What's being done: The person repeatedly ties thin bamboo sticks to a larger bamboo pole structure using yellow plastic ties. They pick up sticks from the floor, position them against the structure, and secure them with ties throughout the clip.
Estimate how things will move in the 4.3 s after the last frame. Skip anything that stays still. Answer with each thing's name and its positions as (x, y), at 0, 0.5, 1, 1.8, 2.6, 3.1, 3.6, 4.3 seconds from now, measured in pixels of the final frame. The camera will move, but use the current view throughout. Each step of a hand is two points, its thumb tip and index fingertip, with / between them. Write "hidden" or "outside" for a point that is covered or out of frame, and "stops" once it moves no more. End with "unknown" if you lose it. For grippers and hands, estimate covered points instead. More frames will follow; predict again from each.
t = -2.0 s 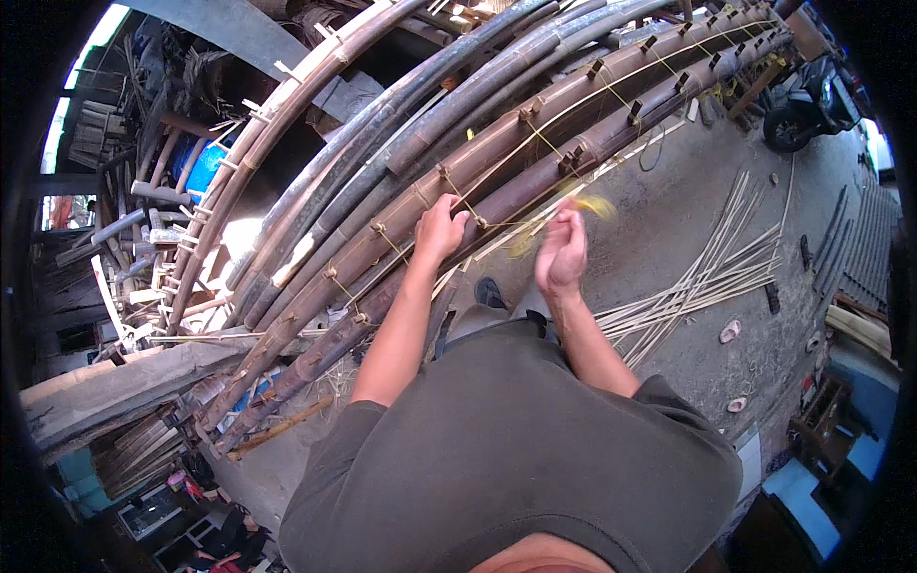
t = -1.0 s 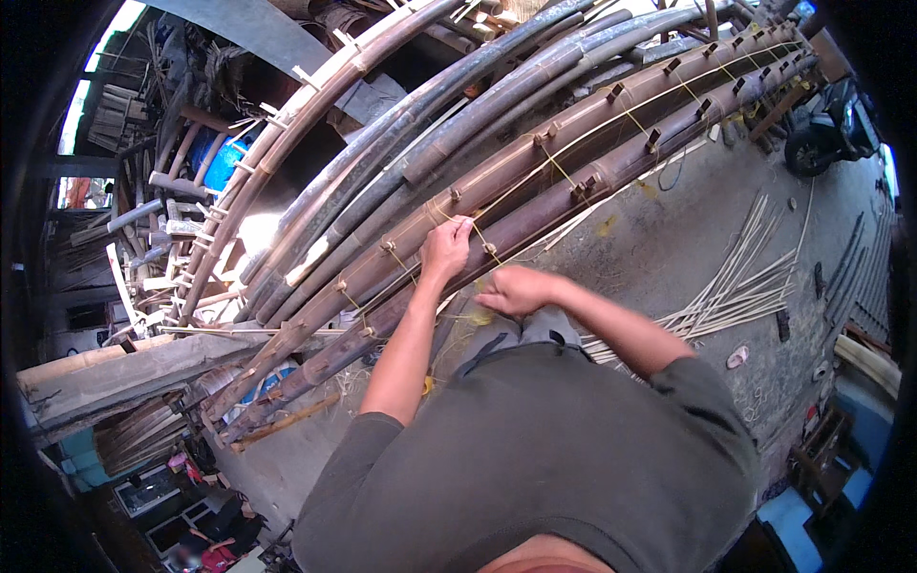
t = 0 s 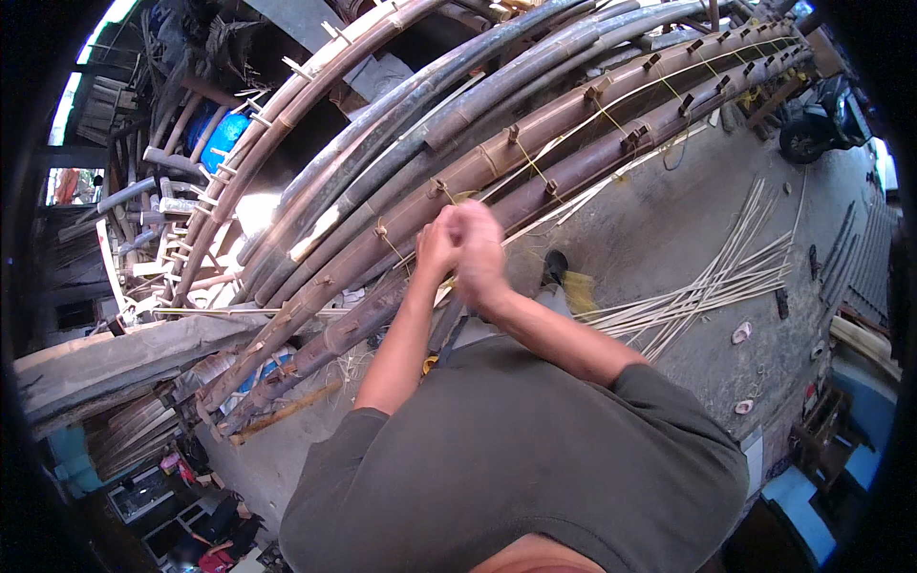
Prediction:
thin bamboo stick: (552, 149) (562, 142) (563, 137) (513, 178) (523, 161) (524, 174) (513, 170) (532, 161)
yellow twine bundle: hidden (287, 119) (458, 290) hidden hidden hidden hidden hidden
yellow twine bundle: hidden hidden hidden (369, 204) (370, 176) (359, 150) (334, 217) (412, 314)
left hand: (462, 222)/(457, 217) (460, 211)/(465, 211) (439, 170)/(449, 170) (410, 265)/(409, 255) (402, 252)/(409, 250) (408, 253)/(414, 251) (402, 259)/(409, 257) (378, 180)/(376, 183)
right hand: (463, 208)/(455, 218) (408, 163)/(429, 166) (469, 292)/(483, 297) (391, 257)/(383, 266) (339, 220)/(356, 228) (379, 200)/(383, 201) (361, 234)/(376, 247) (418, 337)/(436, 338)

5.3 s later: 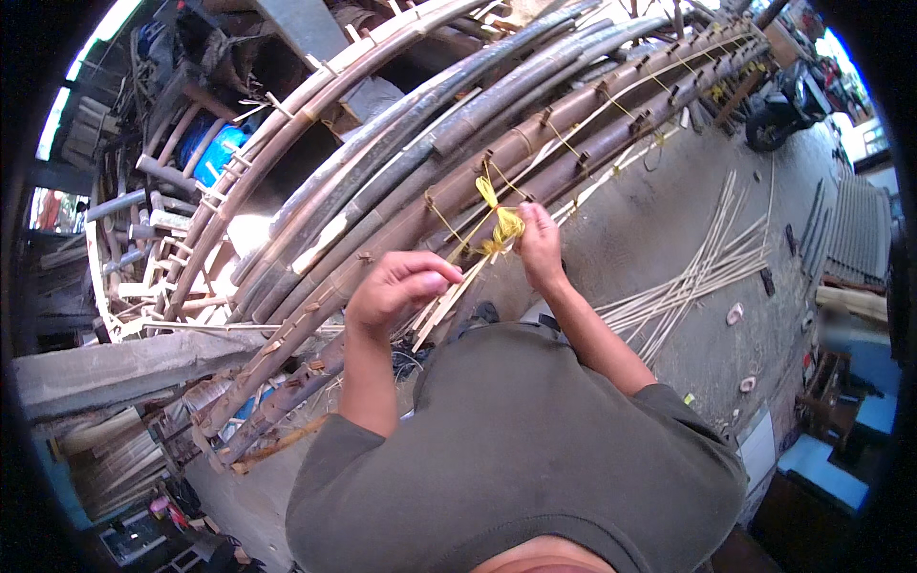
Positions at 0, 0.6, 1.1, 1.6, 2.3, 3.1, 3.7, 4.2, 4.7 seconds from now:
long thin bamboo stick: hidden hidden hidden (683, 301) (770, 223) (725, 63) (693, 54) (733, 41) (732, 40)
yellow twine bundle: (503, 226) (561, 286) hidden hidden hidden hidden hidden hidden hidden
left hand: (434, 274)/(452, 277) (363, 130)/(344, 130) (664, 249)/(659, 246) (667, 292)/(663, 290) (665, 272)/(653, 272) (672, 91)/(663, 108) (679, 43)/(667, 38) (746, 33)/(739, 29) (740, 37)/(736, 35)
right hand: (518, 211)/(507, 223) (550, 286)/(542, 292) (641, 291)/(635, 292) (675, 308)/(674, 310) (739, 279)/(737, 282) (710, 75)/(704, 74) (748, 117)/(742, 119) (773, 98)/(768, 99) (765, 74)/(761, 76)

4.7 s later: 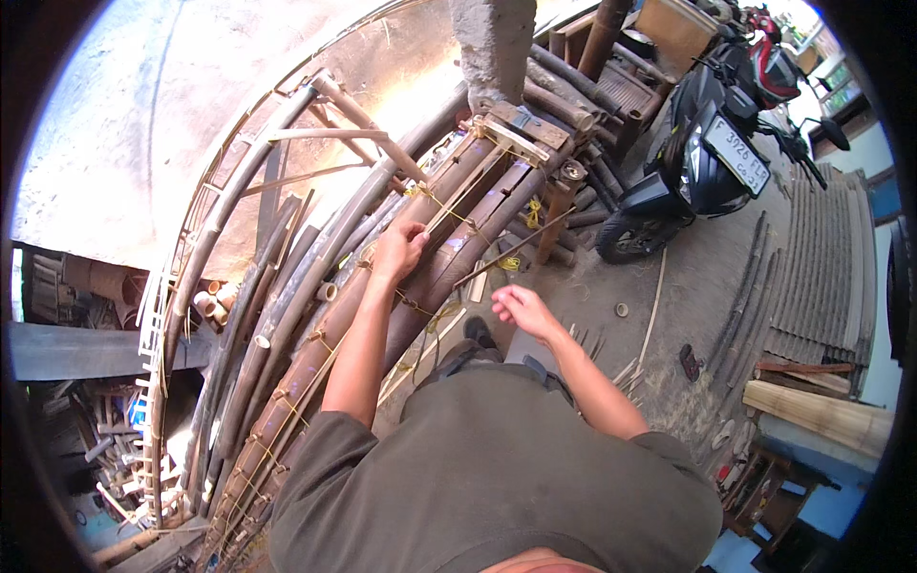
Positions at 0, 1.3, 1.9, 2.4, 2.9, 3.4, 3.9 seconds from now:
long thin bamboo stick: (375, 294) (377, 292) (387, 280) (381, 291) (384, 284) (398, 268) (413, 250)
yellow twine bundle: hidden (391, 279) (388, 211) (384, 213) (580, 328) (490, 365) (499, 363)
yellow twine bundle: hidden hidden hidden hidden (385, 221) (407, 160) (418, 188)
left hand: (423, 235)/(420, 229) (442, 219)/(442, 219) (447, 217)/(446, 217) (450, 214)/(450, 216) (447, 214)/(447, 217) (398, 170)/(395, 177) (500, 174)/(489, 169)
right hand: (501, 296)/(494, 300) (449, 248)/(472, 255) (383, 188)/(385, 194) (374, 179)/(377, 190) (521, 260)/(541, 263) (502, 294)/(510, 304) (559, 161)/(555, 167)

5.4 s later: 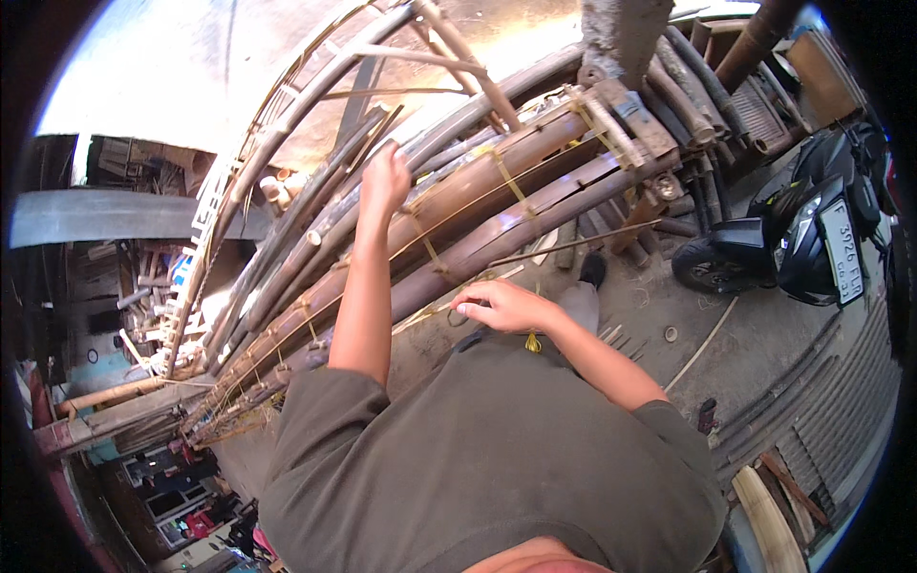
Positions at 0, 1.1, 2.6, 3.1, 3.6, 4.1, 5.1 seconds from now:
long thin bamboo stick: (408, 244) (350, 294) (403, 253) (317, 322) (316, 323) (347, 294) (306, 332)
yellow twine bundle: hidden (376, 287) (426, 319) hidden hidden hidden hidden
yellow twine bundle: hidden hidden hidden hidden (260, 248) (351, 361) hidden
yellow twine bundle: hidden hidden (386, 164) (338, 224) (300, 280) (300, 244) hidden
left hand: (412, 156)/(405, 151) (425, 238)/(430, 238) (392, 166)/(399, 171) (365, 285)/(365, 277) (365, 279)/(372, 279) (343, 225)/(347, 219) (320, 314)/(328, 313)
right hand: (467, 304)/(462, 303) (439, 181)/(452, 180) (452, 350)/(453, 341) (394, 307)/(383, 309) (310, 301)/(327, 311) (379, 356)/(385, 352) (302, 384)/(321, 381)

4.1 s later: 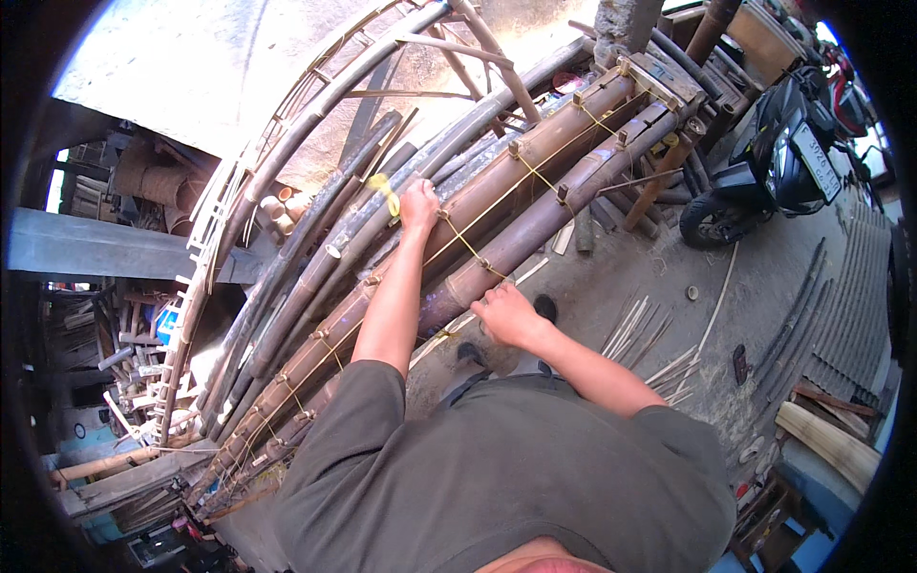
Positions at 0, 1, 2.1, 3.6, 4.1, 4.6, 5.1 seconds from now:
long thin bamboo stick: (437, 252) (355, 328) (376, 292) (361, 311) (357, 321) (357, 321) (359, 313)
yellow twine bundle: hidden (450, 430) (287, 360) hidden hidden hidden hidden
left hand: (426, 179)/(425, 177) (394, 286)/(399, 289) (343, 332)/(347, 321) (305, 369)/(311, 361) (284, 358)/(294, 358) (261, 361)/(265, 356) (272, 396)/(277, 388)
right hand: (481, 321)/(487, 316) (391, 366)/(411, 363) (299, 330)/(316, 318) (259, 351)/(283, 340) (311, 433)/(327, 435) (298, 450)/(297, 446) (237, 387)/(257, 378)

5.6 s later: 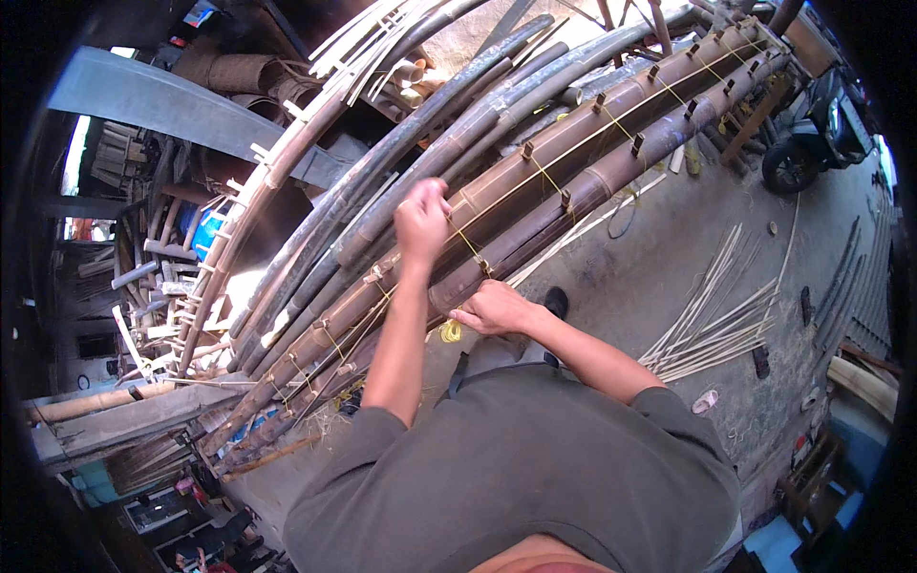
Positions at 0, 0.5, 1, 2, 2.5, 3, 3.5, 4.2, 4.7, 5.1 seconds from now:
long thin bamboo stick: (509, 193) (509, 193) (509, 193) (509, 193) (509, 193) (469, 223) (435, 258) (435, 258) (401, 284) (363, 319)
yellow twine bundle: hidden hidden hidden hidden hidden (274, 314) (337, 403) hidden hidden hidden
yellow twine bundle: hidden hidden hidden hidden hidden hidden hidden hidden (265, 388) (354, 433)
yellow twine bundle: hidden hidden (446, 331) (388, 390) hidden hidden hidden hidden hidden hidden
yellow twine bundle: hidden hidden hidden hidden hidden hidden hidden hidden (320, 359) (266, 389)
left hand: (436, 188)/(444, 191) (378, 250)/(370, 250) (373, 315)/(368, 297) (363, 259)/(374, 258) (340, 268)/(347, 264) (351, 335)/(354, 326) (333, 331)/(341, 329) (304, 356)/(307, 354) (314, 367)/(322, 361) (290, 361)/(301, 359)
right hand: (460, 318)/(482, 316) (466, 340)/(468, 327) (453, 325)/(447, 323) (392, 381)/(415, 380) (389, 389)/(387, 380) (287, 325)/(308, 322) (349, 402)/(364, 401) (343, 393)/(337, 397) (269, 344)/(285, 342) (322, 417)/(339, 422)

